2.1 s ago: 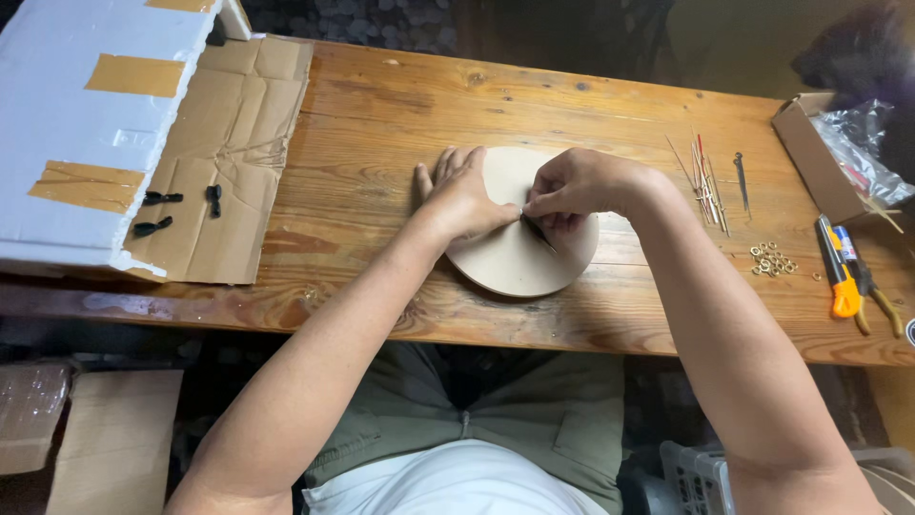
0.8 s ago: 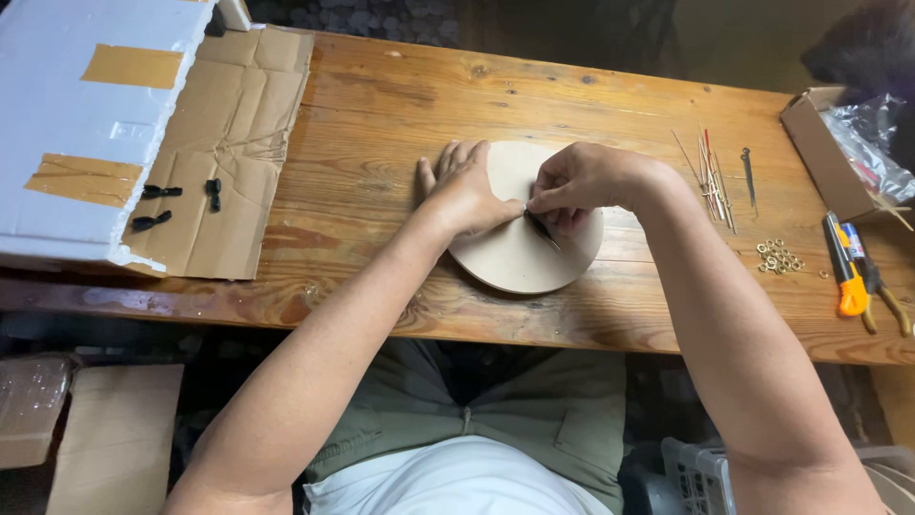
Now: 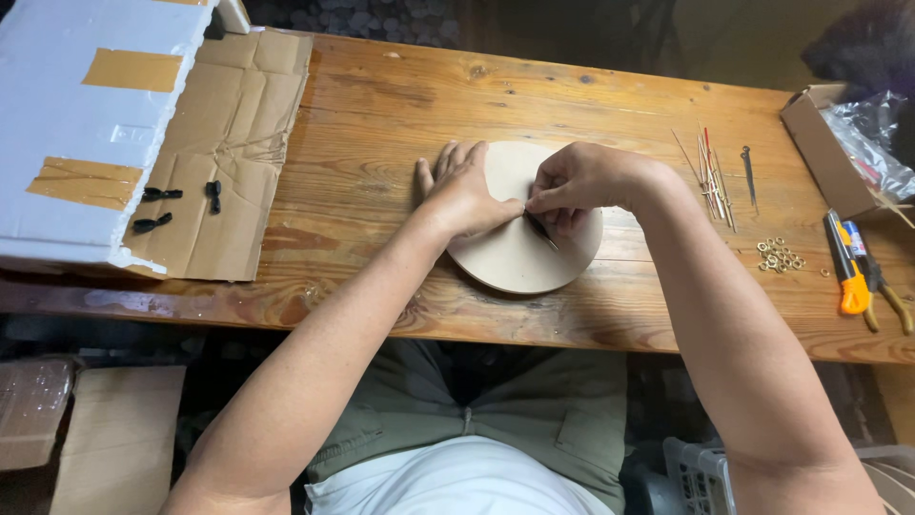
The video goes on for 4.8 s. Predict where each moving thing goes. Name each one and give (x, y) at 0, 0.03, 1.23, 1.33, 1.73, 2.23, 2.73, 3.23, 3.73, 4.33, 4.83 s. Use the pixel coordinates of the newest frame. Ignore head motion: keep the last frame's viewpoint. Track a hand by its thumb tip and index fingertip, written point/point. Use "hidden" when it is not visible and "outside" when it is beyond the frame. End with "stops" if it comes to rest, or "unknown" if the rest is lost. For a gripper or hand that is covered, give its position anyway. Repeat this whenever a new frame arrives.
round wooden clock face: (523, 216) (524, 216) (524, 216) (524, 215) (524, 217) (526, 218) (527, 201) (529, 203) (528, 203) (529, 195) (527, 182)
short black clock hand: (540, 225) (541, 225) (541, 226) (541, 225) (540, 225) (548, 214) (552, 193) (553, 195) (551, 195) (551, 184) (547, 172)
left hand: (519, 207)/(483, 144) (519, 207)/(483, 144) (518, 208)/(481, 144) (517, 207)/(482, 144) (504, 207)/(474, 156) (469, 189)/(450, 173) (458, 168)/(474, 156) (465, 168)/(469, 152) (467, 169)/(470, 152) (463, 165)/(473, 152) (456, 157)/(467, 150)
right hand: (529, 211)/(538, 210) (528, 211)/(539, 210) (529, 212)/(536, 212) (527, 214)/(536, 213) (553, 188)/(552, 187) (589, 194)/(590, 183) (594, 180)/(590, 173) (586, 192)/(591, 169) (579, 197)/(589, 174) (609, 157)/(592, 156) (557, 246)/(593, 143)

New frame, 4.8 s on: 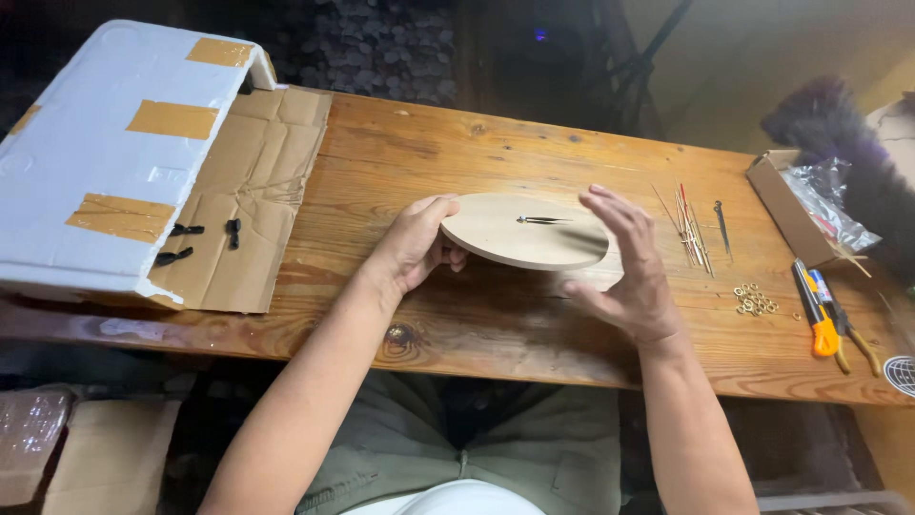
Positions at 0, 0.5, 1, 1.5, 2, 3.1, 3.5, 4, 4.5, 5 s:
left hand: (459, 205)/(468, 199) (465, 207)/(470, 202) (509, 325)/(517, 210) (494, 286)/(529, 213) (486, 277)/(529, 215) (485, 278)/(523, 217) (485, 270)/(523, 205) (479, 268)/(514, 201) stops
right hand: (553, 288)/(584, 197) (548, 273)/(550, 226) (554, 272)/(554, 223) (549, 275)/(549, 223) (551, 273)/(549, 224) (550, 276)/(550, 221) (554, 270)/(563, 213) (554, 265)/(574, 200) (555, 268)/(564, 210) (560, 281)/(541, 219)

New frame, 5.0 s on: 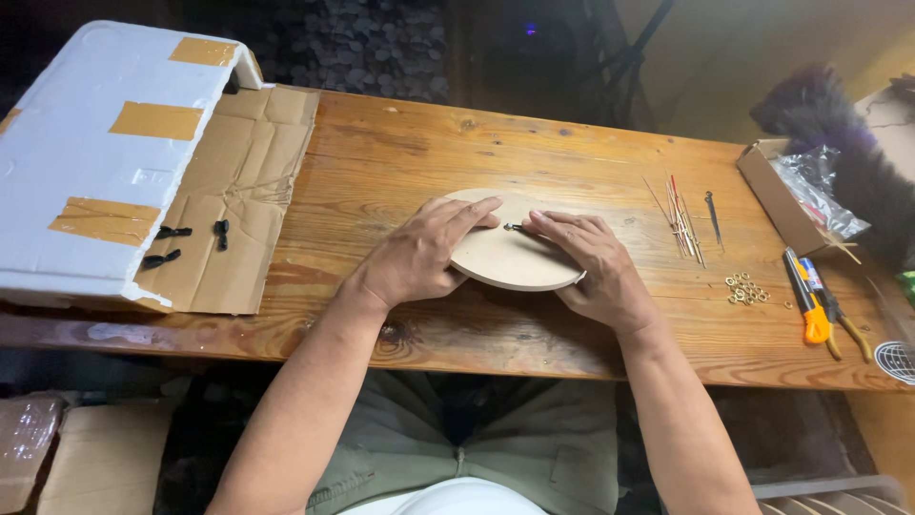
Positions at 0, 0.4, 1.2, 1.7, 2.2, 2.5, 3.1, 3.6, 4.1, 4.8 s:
long black clock hand: (713, 217) (713, 217) (713, 217) (714, 214) (715, 212) (712, 211) (696, 168) (509, 165) (533, 143) (524, 144)
left hand: (470, 270)/(504, 201) (465, 268)/(505, 201) (490, 314)/(477, 201) (487, 326)/(479, 205) (504, 303)/(481, 199) (502, 276)/(483, 194) (488, 168)/(488, 148) (494, 153)/(492, 168) (505, 142)/(507, 159) (497, 143)/(498, 162)
right hand: (551, 275)/(530, 213) (551, 273)/(533, 214) (598, 270)/(568, 192) (687, 190)/(687, 206) (714, 219)/(724, 226) (718, 217)/(722, 223) (710, 177)/(706, 178) (519, 168)/(516, 144) (510, 172)/(520, 154) (635, 131)/(616, 150)

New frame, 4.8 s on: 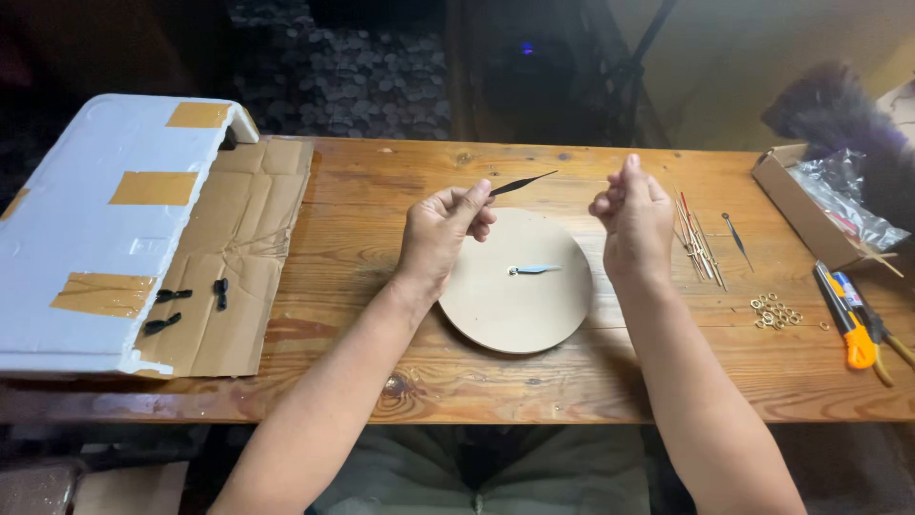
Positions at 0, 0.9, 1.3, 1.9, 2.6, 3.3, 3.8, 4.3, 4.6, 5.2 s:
long black clock hand: (512, 186) (522, 203) (520, 205) (534, 199) (495, 194) (505, 200) (513, 203) (512, 205) (509, 210) (509, 216)
left hand: (487, 183)/(491, 200) (515, 226)/(509, 181) (510, 204)/(504, 206) (487, 200)/(478, 183) (476, 188)/(473, 191) (484, 194)/(482, 197) (494, 203)/(491, 205) (492, 203)/(490, 206) (497, 206)/(491, 205) (502, 209)/(498, 211)
right hand: (631, 157)/(614, 178) (526, 198)/(516, 199) (521, 202)/(512, 204) (545, 192)/(536, 192) (550, 189)/(548, 190) (535, 204)/(548, 181) (540, 198)/(548, 198) (538, 200)/(546, 202) (534, 205)/(537, 205) (528, 209)/(534, 211)

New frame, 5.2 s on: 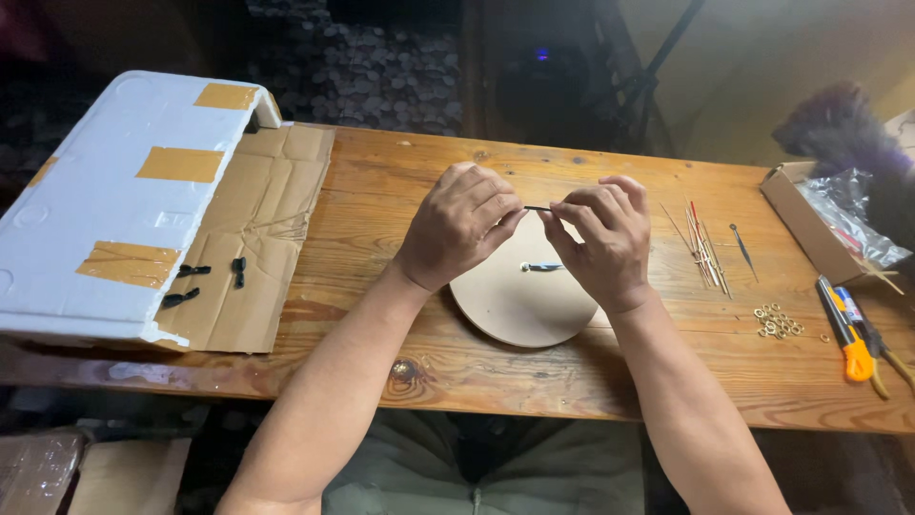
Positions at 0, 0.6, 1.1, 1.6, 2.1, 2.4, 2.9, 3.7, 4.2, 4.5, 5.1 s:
long black clock hand: (538, 207) (527, 194) (524, 197) (527, 200) (535, 208) (534, 210) (536, 216) (536, 213) (554, 240) (560, 237) (577, 227)
left hand: (524, 204)/(520, 205) (510, 194)/(506, 197) (510, 197)/(505, 199) (511, 196)/(506, 198) (522, 204)/(516, 207) (523, 206)/(515, 209) (527, 216)/(520, 216) (513, 223)/(514, 212) (525, 243)/(526, 231) (527, 250)/(529, 217) (504, 249)/(506, 225)
right hand: (549, 205)/(555, 208) (571, 192)/(576, 193) (577, 200)/(571, 184) (551, 211)/(545, 199) (544, 210)/(558, 210) (540, 211)/(557, 209) (538, 220)/(538, 213) (540, 225)/(543, 210) (536, 240)/(536, 235) (542, 237)/(540, 231) (559, 225)/(557, 217)

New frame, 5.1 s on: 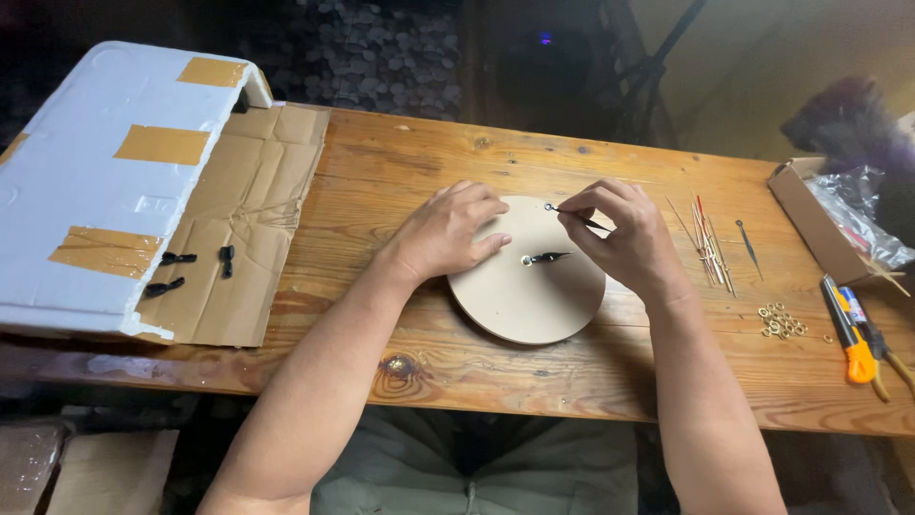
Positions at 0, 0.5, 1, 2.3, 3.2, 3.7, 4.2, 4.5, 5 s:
long black clock hand: (583, 220) (590, 227) (578, 257) (571, 260) stops
left hand: (505, 241)/(508, 215) (515, 269)/(510, 226) (517, 254)/(516, 249) (525, 262)/(521, 262) stops
right hand: (564, 218)/(563, 209) (573, 230)/(571, 220) (564, 267)/(564, 258) (556, 267)/(558, 259) stops

